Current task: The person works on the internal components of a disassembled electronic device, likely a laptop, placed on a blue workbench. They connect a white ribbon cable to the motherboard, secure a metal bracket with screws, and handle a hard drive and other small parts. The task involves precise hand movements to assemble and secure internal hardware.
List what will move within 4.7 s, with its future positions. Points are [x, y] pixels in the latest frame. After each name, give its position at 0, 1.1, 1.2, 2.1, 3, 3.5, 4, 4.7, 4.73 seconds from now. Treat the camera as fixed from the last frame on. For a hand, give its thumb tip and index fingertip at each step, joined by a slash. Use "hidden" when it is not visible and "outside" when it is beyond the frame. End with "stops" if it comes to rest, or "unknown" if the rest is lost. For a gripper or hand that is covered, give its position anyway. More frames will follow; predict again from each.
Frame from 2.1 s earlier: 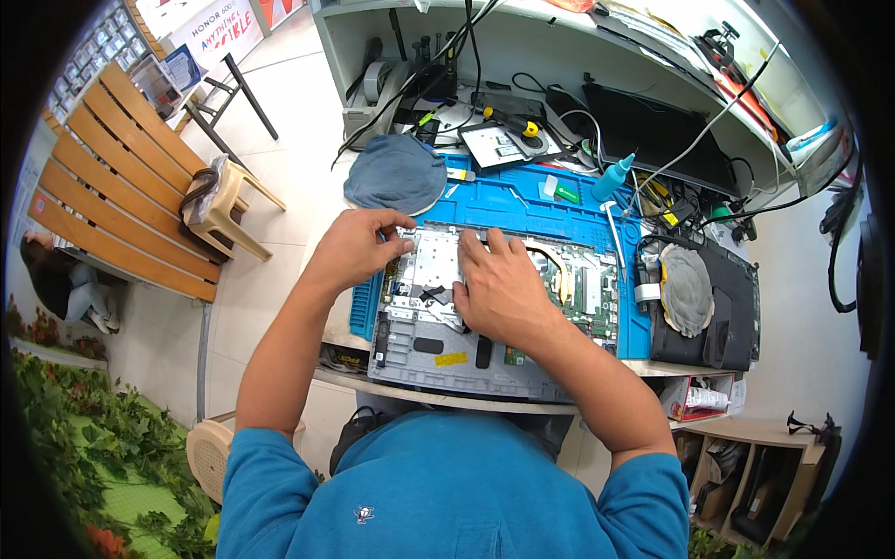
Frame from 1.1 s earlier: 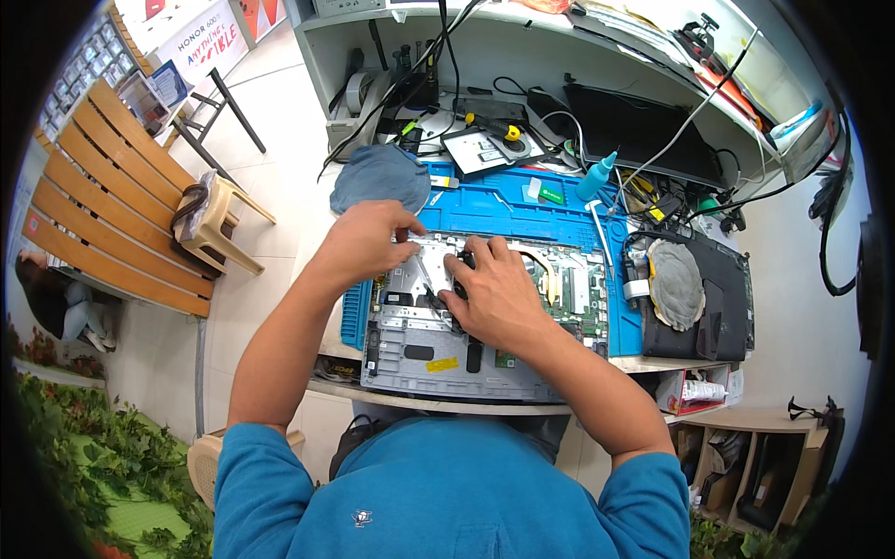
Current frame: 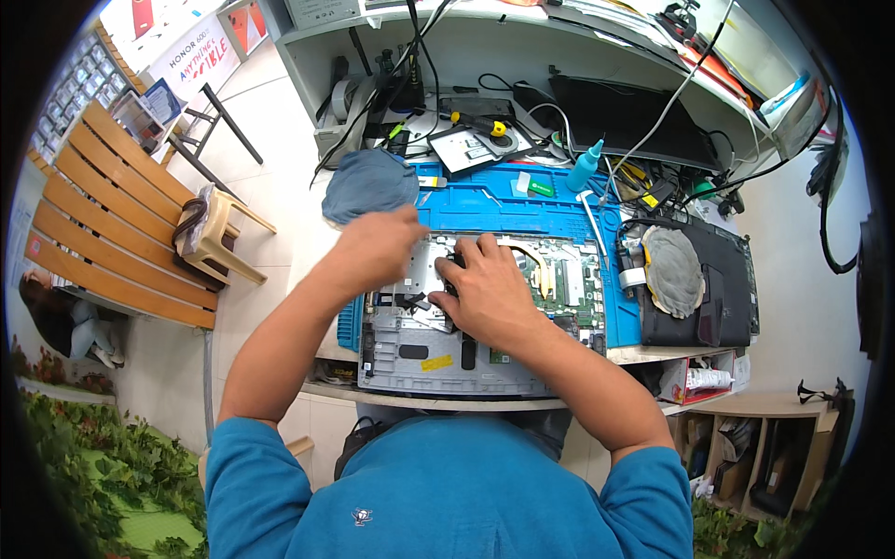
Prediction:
black ribbon cable with blue tab: [415, 299] [415, 299] [415, 299] [441, 314] stops
left hand: [405, 246]/[420, 234] [389, 262]/[386, 255] [387, 261]/[386, 252] [439, 341]/[438, 328] [450, 336]/[437, 336] [448, 336]/[437, 336] [449, 335]/[441, 333] stops
right hand: [436, 298]/[443, 265] [444, 294]/[406, 278] [440, 294]/[405, 279] [431, 288]/[399, 275] [468, 303]/[469, 298] [467, 306]/[472, 300] [475, 302]/[471, 302] [485, 297]/[469, 299] [485, 297]/[470, 300]

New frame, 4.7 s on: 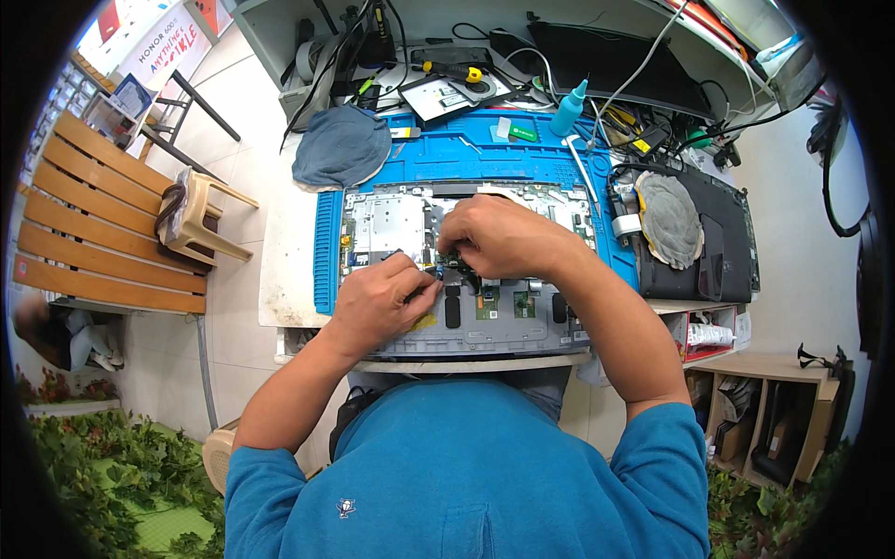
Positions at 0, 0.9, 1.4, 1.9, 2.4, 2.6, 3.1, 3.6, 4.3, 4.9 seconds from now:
M.2 SSD with white label: [450, 98] [450, 98] [450, 98] [450, 98] [450, 98] [447, 98] [441, 99] [434, 100] [521, 318] [579, 303]
black ribbon cable with blue tab: [428, 271] [430, 270] [400, 258] [400, 258] [400, 258] [400, 258] [400, 258] [400, 258] hidden hidden
left hand: [437, 288]/[427, 286] [437, 286]/[427, 285] [352, 250]/[353, 232] [381, 272]/[386, 261] [391, 143]/[393, 134] [435, 102]/[436, 91] [442, 113]/[440, 96] [410, 108]/[411, 93] [478, 312]/[516, 302] [512, 290]/[550, 271]
right hand: [468, 249]/[452, 253] [472, 274]/[454, 271] [490, 276]/[468, 261] [476, 389]/[459, 378] [585, 347]/[574, 331] [580, 346]/[570, 330] [594, 354]/[588, 339] [590, 351]/[583, 336] [535, 348]/[553, 308] [573, 333]/[591, 321]

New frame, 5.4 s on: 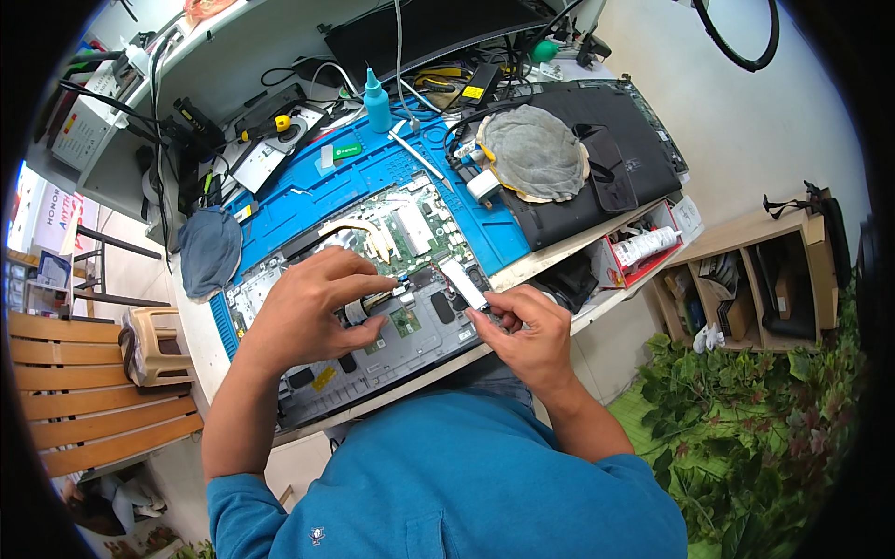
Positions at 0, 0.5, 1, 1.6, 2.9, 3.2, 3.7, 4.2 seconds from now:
left hand: [375, 321]/[392, 285] [375, 321]/[393, 286] [378, 318]/[397, 284] [380, 314]/[402, 282] [411, 292]/[422, 266] [427, 278]/[432, 258] [432, 275]/[431, 258] [438, 280]/[432, 261]

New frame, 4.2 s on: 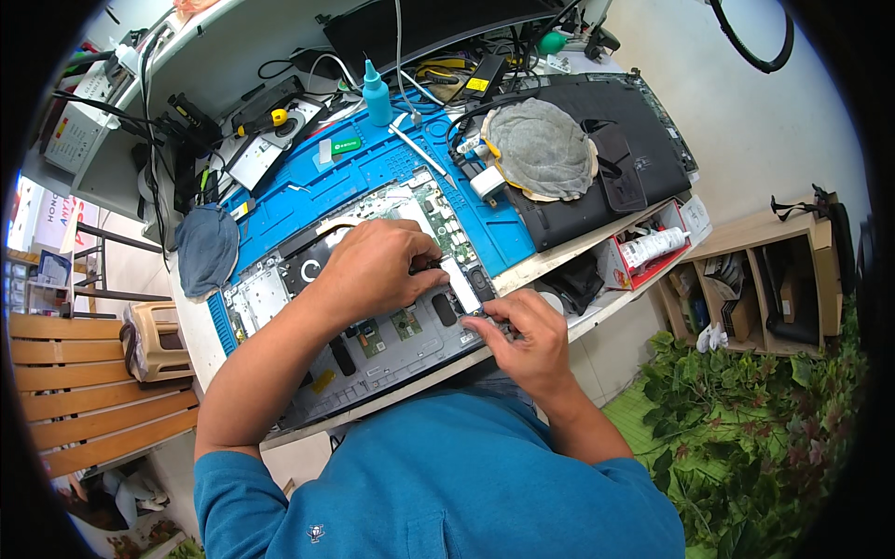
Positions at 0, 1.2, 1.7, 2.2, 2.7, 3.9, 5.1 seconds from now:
left hand: [440, 281]/[434, 260] [440, 281]/[433, 262] [436, 280]/[434, 260] [436, 281]/[433, 258] [436, 281]/[431, 257] [431, 290]/[438, 272] [212, 288]/[203, 268]
right hand: [473, 322]/[487, 310] [490, 309]/[491, 298] [486, 312]/[490, 303] [485, 311]/[489, 304] [476, 309]/[494, 310] [493, 317]/[482, 303] [504, 302]/[497, 293]

